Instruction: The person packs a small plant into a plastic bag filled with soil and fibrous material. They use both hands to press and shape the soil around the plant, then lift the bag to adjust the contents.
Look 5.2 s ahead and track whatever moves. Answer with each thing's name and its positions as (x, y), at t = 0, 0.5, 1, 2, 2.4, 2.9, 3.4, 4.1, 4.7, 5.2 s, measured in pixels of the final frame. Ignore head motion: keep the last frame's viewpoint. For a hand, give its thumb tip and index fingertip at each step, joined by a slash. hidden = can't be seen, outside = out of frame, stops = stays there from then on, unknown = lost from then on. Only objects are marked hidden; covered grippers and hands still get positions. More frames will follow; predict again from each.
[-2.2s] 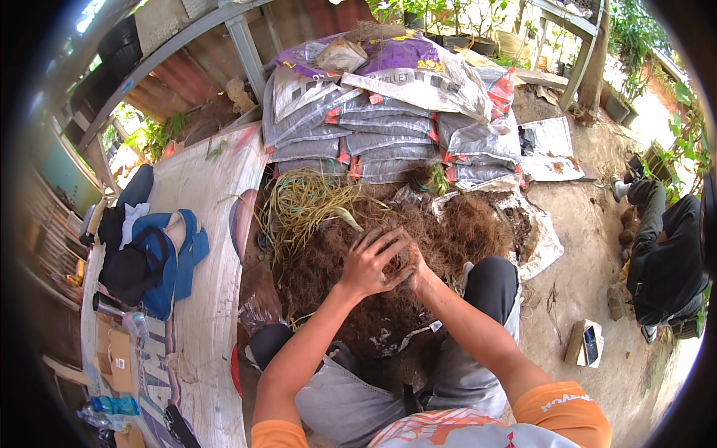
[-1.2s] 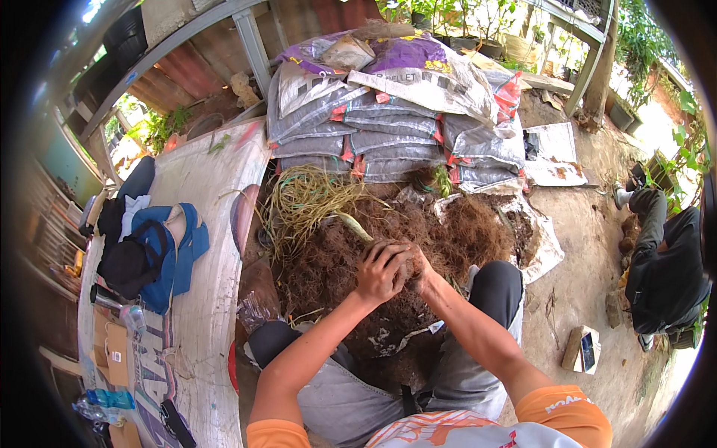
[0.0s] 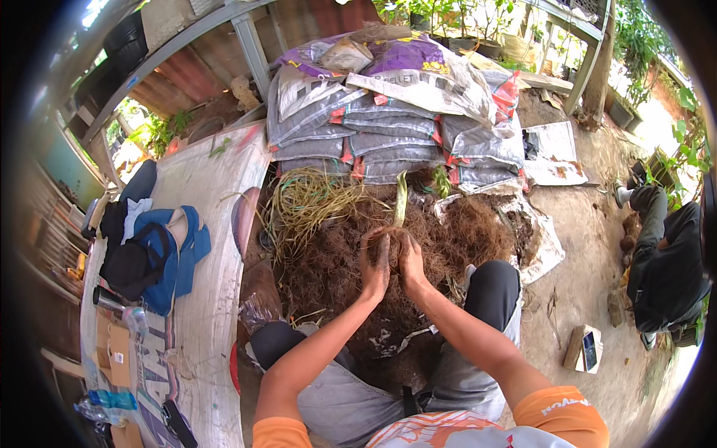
small plant in a brown fiber ball: (391, 248) (396, 251) (393, 256) (392, 261) (393, 260) (399, 261) (395, 258) (394, 254) (393, 261) (395, 260)
left hand: (386, 238)/(379, 229) (401, 242)/(384, 228) (405, 255)/(401, 243) (405, 260)/(404, 250) (410, 270)/(412, 250) (409, 265)/(410, 251) (405, 262)/(401, 241) (391, 245)/(386, 236) (384, 252)/(384, 247) (388, 253)/(388, 246)
right hand: (403, 231)/(390, 229) (399, 228)/(387, 230) (399, 233)/(387, 236) (402, 238)/(388, 242) (404, 237)/(387, 240) (403, 239)/(389, 238) (405, 236)/(386, 236) (406, 236)/(390, 237) (400, 241)/(385, 243) (403, 242)/(389, 242)

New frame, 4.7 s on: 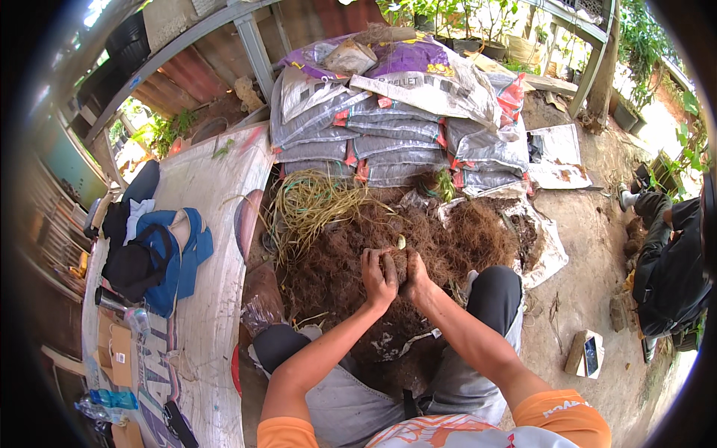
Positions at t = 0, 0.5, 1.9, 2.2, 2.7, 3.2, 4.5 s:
small plant in a brown fiber ball: (398, 265) (400, 265) (391, 251) (396, 250) (401, 254) (398, 261) (401, 269)
left hand: (389, 257)/(389, 251) (393, 257)/(393, 251) (393, 247)/(386, 235) (397, 248)/(392, 235) (409, 255)/(399, 236) (398, 258)/(396, 247) (405, 269)/(406, 260)
right hand: (405, 245)/(389, 248) (408, 246)/(393, 246) (398, 235)/(387, 230) (404, 227)/(387, 224) (405, 237)/(392, 235) (403, 242)/(393, 242) (408, 243)/(396, 250)

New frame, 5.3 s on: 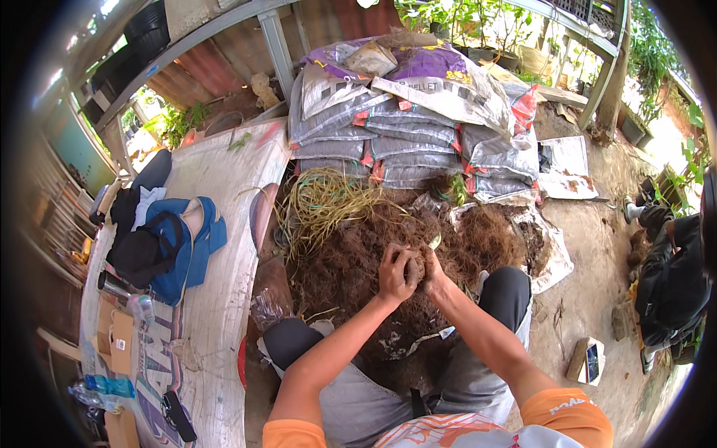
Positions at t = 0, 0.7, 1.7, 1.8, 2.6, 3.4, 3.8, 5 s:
small plant in a brown fiber ball: (412, 264) (391, 245) (410, 259) (410, 258) (395, 243) (403, 256) (408, 254) (407, 263)
left hand: (412, 259)/(413, 252) (367, 235)/(385, 230) (416, 252)/(413, 241) (417, 252)/(415, 240) (376, 225)/(393, 226) (405, 247)/(405, 233) (410, 246)/(405, 239) (417, 258)/(416, 249)
right hand: (421, 240)/(407, 244) (396, 239)/(400, 224) (420, 238)/(409, 237) (421, 236)/(410, 236) (407, 224)/(400, 215) (409, 244)/(399, 241) (413, 234)/(404, 234) (418, 238)/(405, 239)

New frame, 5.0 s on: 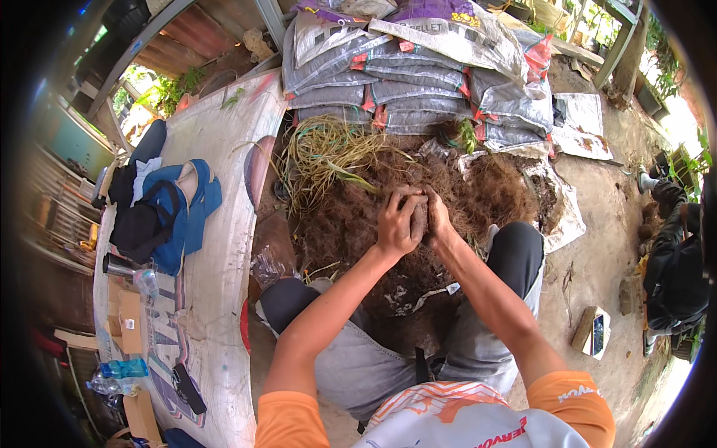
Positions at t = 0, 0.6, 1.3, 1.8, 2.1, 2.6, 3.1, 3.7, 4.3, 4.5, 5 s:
small plant in a brown fiber ball: (412, 214) (413, 205) (418, 201) (415, 213) (427, 179) (384, 187) (380, 188) (413, 199) (416, 211) (415, 212) (421, 193)
left hand: (422, 210)/(422, 199) (417, 195)/(412, 179) (435, 214)/(428, 183) (423, 206)/(424, 193) (406, 183)/(384, 164) (370, 169)/(386, 166) (361, 168)/(376, 167) (430, 204)/(419, 175) (427, 211)/(431, 197) (430, 221)/(436, 200) (424, 203)/(411, 177)
right hand: (424, 187)/(409, 188) (426, 180)/(411, 178) (435, 177)/(411, 177) (432, 188)/(416, 189) (451, 164)/(433, 159) (414, 178)/(411, 166) (426, 173)/(425, 160) (428, 178)/(410, 174) (437, 187)/(416, 186) (433, 187)/(413, 188) (440, 178)/(421, 175)

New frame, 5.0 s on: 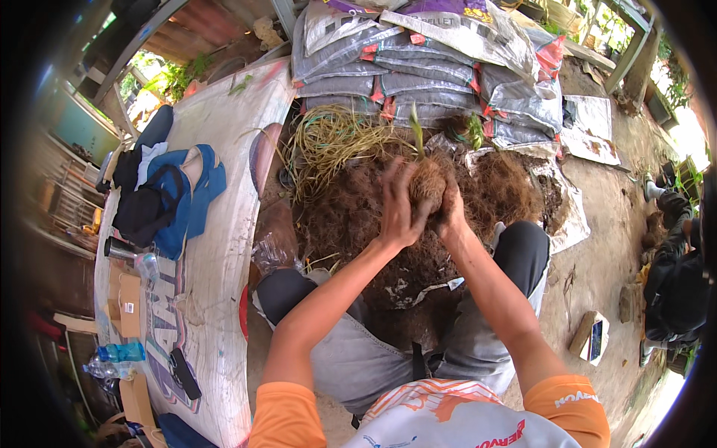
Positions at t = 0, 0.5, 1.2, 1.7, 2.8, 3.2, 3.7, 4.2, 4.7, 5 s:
small plant in a brown fiber ball: (426, 185) (408, 185) (448, 174) (452, 182) (436, 183) (429, 183) (431, 198) (437, 197) (434, 207) (438, 200)
left hand: (429, 195)/(416, 168) (408, 175)/(399, 168) (362, 177)/(351, 178) (379, 222)/(379, 196) (402, 159)/(405, 152) (414, 165)/(415, 157) (451, 210)/(445, 181) (450, 205)/(450, 182) (449, 215)/(445, 193) (453, 210)/(444, 180)
right hand: (446, 171)/(427, 167) (428, 173)/(422, 160) (467, 160)/(446, 152) (472, 169)/(451, 161) (458, 167)/(436, 158) (450, 164)/(428, 159) (450, 183)/(433, 173) (457, 186)/(442, 179) stops

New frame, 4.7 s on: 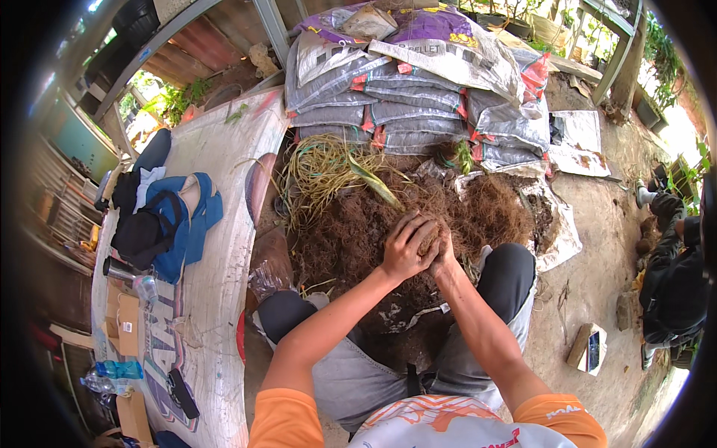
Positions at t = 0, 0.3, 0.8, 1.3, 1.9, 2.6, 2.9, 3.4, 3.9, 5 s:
left hand: (437, 243)/(432, 222) (440, 238)/(431, 210) (436, 238)/(418, 207) (420, 224)/(417, 205) (425, 226)/(430, 212) (420, 220)/(425, 206) (437, 236)/(421, 204) (440, 241)/(428, 209) (404, 206)/(408, 197) (414, 219)/(414, 211)
right hand: (442, 219)/(427, 212) (443, 216)/(427, 208) (442, 210)/(424, 203) (442, 210)/(425, 201) (443, 208)/(425, 204) (439, 212)/(422, 208) (441, 210)/(428, 199) (445, 197)/(425, 192) (432, 209)/(426, 197) (431, 213)/(423, 203)

